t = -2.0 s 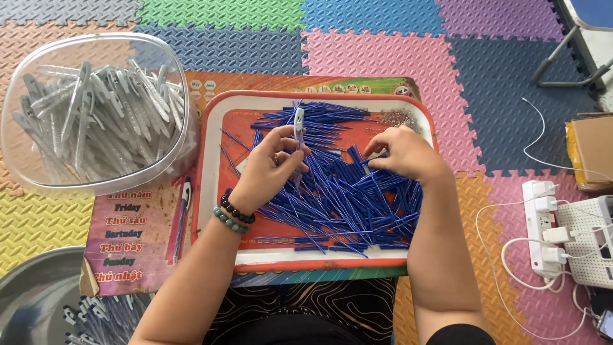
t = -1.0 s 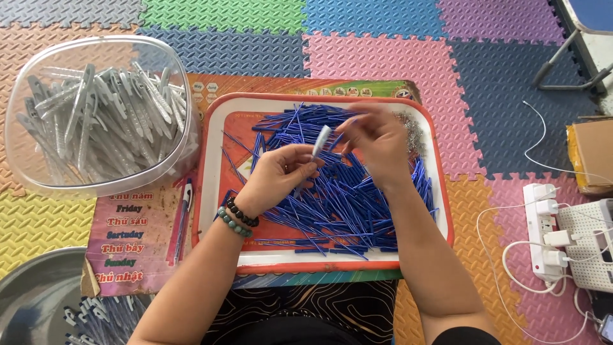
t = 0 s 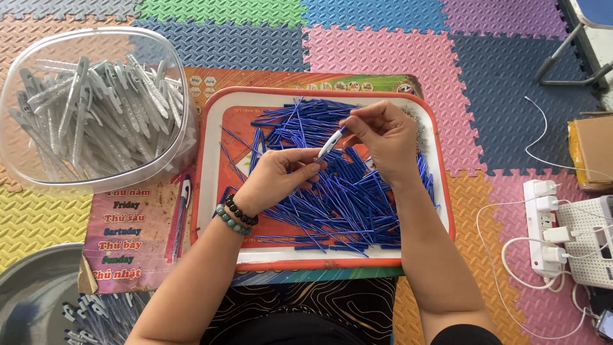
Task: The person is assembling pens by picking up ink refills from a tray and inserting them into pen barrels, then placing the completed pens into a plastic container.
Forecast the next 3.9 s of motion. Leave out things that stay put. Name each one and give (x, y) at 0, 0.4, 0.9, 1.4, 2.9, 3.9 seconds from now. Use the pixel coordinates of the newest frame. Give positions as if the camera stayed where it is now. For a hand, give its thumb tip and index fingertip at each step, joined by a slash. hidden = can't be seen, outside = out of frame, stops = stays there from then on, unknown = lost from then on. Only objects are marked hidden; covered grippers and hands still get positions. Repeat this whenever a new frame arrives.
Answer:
left hand: (316, 169)/(322, 151) (313, 168)/(320, 149) (312, 168)/(319, 151) (308, 166)/(315, 148) (216, 125)/(217, 122) (243, 118)/(238, 80)
right hand: (353, 117)/(355, 112) (345, 123)/(341, 121) (342, 127)/(340, 127) (349, 126)/(347, 121) (360, 123)/(363, 122) (362, 119)/(361, 110)

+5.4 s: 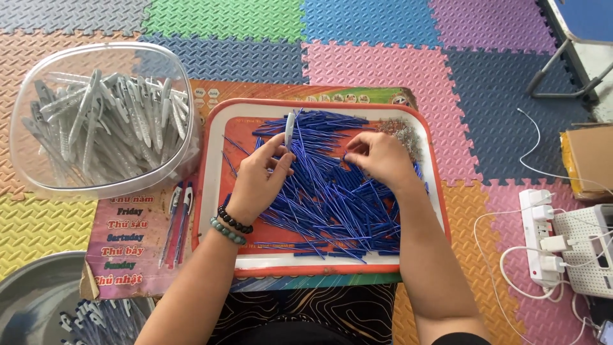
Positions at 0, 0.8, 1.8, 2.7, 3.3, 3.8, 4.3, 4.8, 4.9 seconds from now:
clear pen barrel with grey clip: (287, 144) (295, 149) (296, 153) (313, 168) (308, 160) (299, 153) (301, 155) (309, 163) (310, 161)
blue ink refill: hidden hidden (353, 152) (355, 121) hidden hidden hidden hidden hidden
short blue pen plunger: hidden hidden hidden hidden hidden (336, 143) (330, 136) (335, 127) (336, 128)
left hand: (288, 156)/(286, 130) (292, 162)/(294, 135) (293, 167)/(297, 143) (304, 184)/(315, 159) (300, 178)/(308, 152) (295, 171)/(299, 145) (294, 175)/(300, 150) (298, 181)/(308, 155) (298, 180)/(307, 154)
right hand: (350, 159)/(349, 150) (347, 162)/(349, 156) (349, 154)/(352, 152) (367, 111)/(383, 92) (328, 133)/(327, 130) (336, 145)/(335, 138) (331, 139)/(330, 117) (340, 122)/(346, 111) (339, 122)/(346, 111)

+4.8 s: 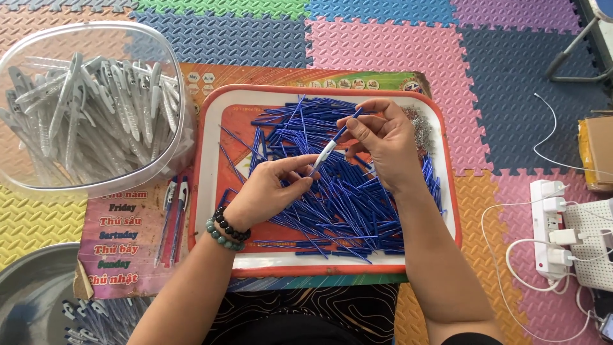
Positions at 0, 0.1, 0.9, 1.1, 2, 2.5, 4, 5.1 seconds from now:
clear pen barrel with grey clip: (318, 163) (319, 161) (317, 160) (316, 159) (317, 158) (319, 161) (271, 153) (178, 217)
left hand: (306, 182)/(317, 153) (306, 181)/(316, 152) (304, 176)/(317, 152) (304, 174)/(314, 151) (304, 174)/(315, 155) (308, 175)/(318, 157) (260, 170)/(269, 151) (75, 108)/(75, 113)
right hand: (354, 119)/(361, 107) (353, 120)/(360, 107) (356, 119)/(355, 109) (352, 123)/(353, 119) (342, 135)/(349, 143) (343, 136)/(352, 147) (382, 129)/(385, 128) (383, 135)/(383, 130)

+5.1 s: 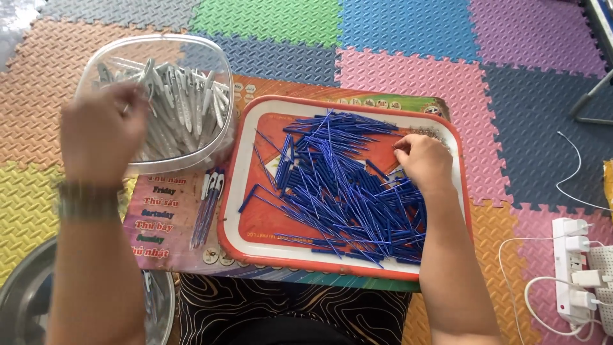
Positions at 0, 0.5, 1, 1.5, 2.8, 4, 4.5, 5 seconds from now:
clear pen barrel with grey clip: hidden (140, 65) (342, 132) (351, 158) (335, 151) (327, 148) (342, 160) (345, 162)
blue ink refill: hidden hidden hidden hidden hidden (370, 155) (410, 116) (395, 122)
left hand: (144, 102)/(142, 106) (136, 87)/(130, 88) (333, 156)/(337, 130) (342, 179)/(349, 157) (330, 168)/(334, 145) (322, 164)/(325, 140) (331, 178)/(340, 156) (333, 180)/(345, 157)
right hand: (400, 152)/(400, 149) (403, 144)/(400, 132) (384, 131)/(387, 124) (379, 132)/(384, 127) (373, 154)/(373, 152) (370, 167)/(364, 151) (396, 124)/(402, 116) (385, 128)/(384, 127)

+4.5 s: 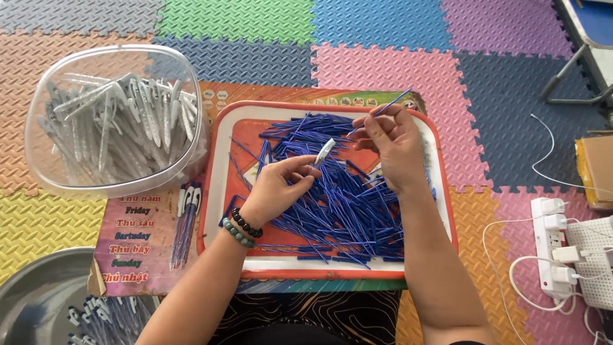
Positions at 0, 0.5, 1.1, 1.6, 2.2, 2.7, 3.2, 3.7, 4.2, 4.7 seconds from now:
clear pen barrel with grey clip: (319, 160) (322, 163) (319, 163) (306, 154) (315, 158) (323, 164) (323, 158) (319, 157) stops
blue ink refill: (381, 111) (367, 118) hidden hidden hidden hidden hidden hidden hidden hidden
short blue pen plunger: hidden hidden hidden (348, 162) (360, 133) (355, 131) (349, 133) (343, 139) hidden hidden
left hand: (309, 180)/(316, 156) (311, 182)/(321, 157) (309, 181)/(317, 155) (302, 171)/(304, 143) (310, 176)/(314, 148) (313, 184)/(322, 158) (314, 175)/(321, 153) (312, 170)/(317, 153) stops
right hand: (368, 120)/(374, 112) (358, 125)/(357, 125) (359, 128)/(342, 111) (353, 166)/(355, 162) (362, 127)/(362, 110) (358, 127)/(362, 111) (354, 131)/(355, 117) (348, 133)/(341, 128) (344, 136)/(338, 139) (361, 124)/(356, 128)

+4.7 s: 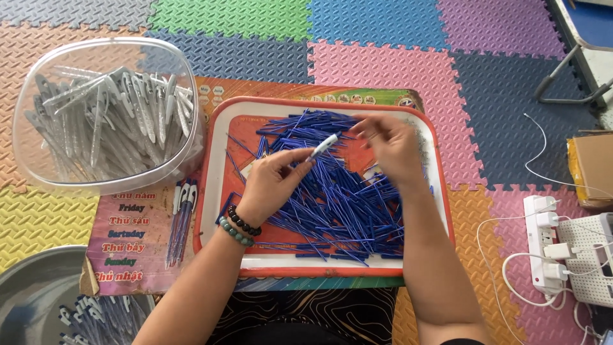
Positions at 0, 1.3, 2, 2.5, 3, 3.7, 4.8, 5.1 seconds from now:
clear pen barrel with grey clip: (315, 153) (185, 216) stops
clear pen barrel with grey clip: hidden hidden (128, 66) (323, 161) (324, 164) (321, 165) (315, 160) (316, 163)
blue ink refill: hidden hidden hidden hidden hidden hidden (336, 154) (351, 147)
left hand: (309, 165)/(313, 150) (156, 154)/(153, 152) (132, 87)/(128, 64) (317, 170)/(325, 149) (317, 176)/(325, 154) (315, 175)/(322, 154) (310, 170)/(316, 148) (311, 174)/(317, 153)
right hand: (359, 122)/(354, 126) (374, 127)/(371, 123) (368, 129)/(368, 119) (351, 127)/(354, 122) (344, 135)/(348, 132) (341, 137)/(342, 138) (336, 157)/(335, 150) (345, 147)/(344, 128)

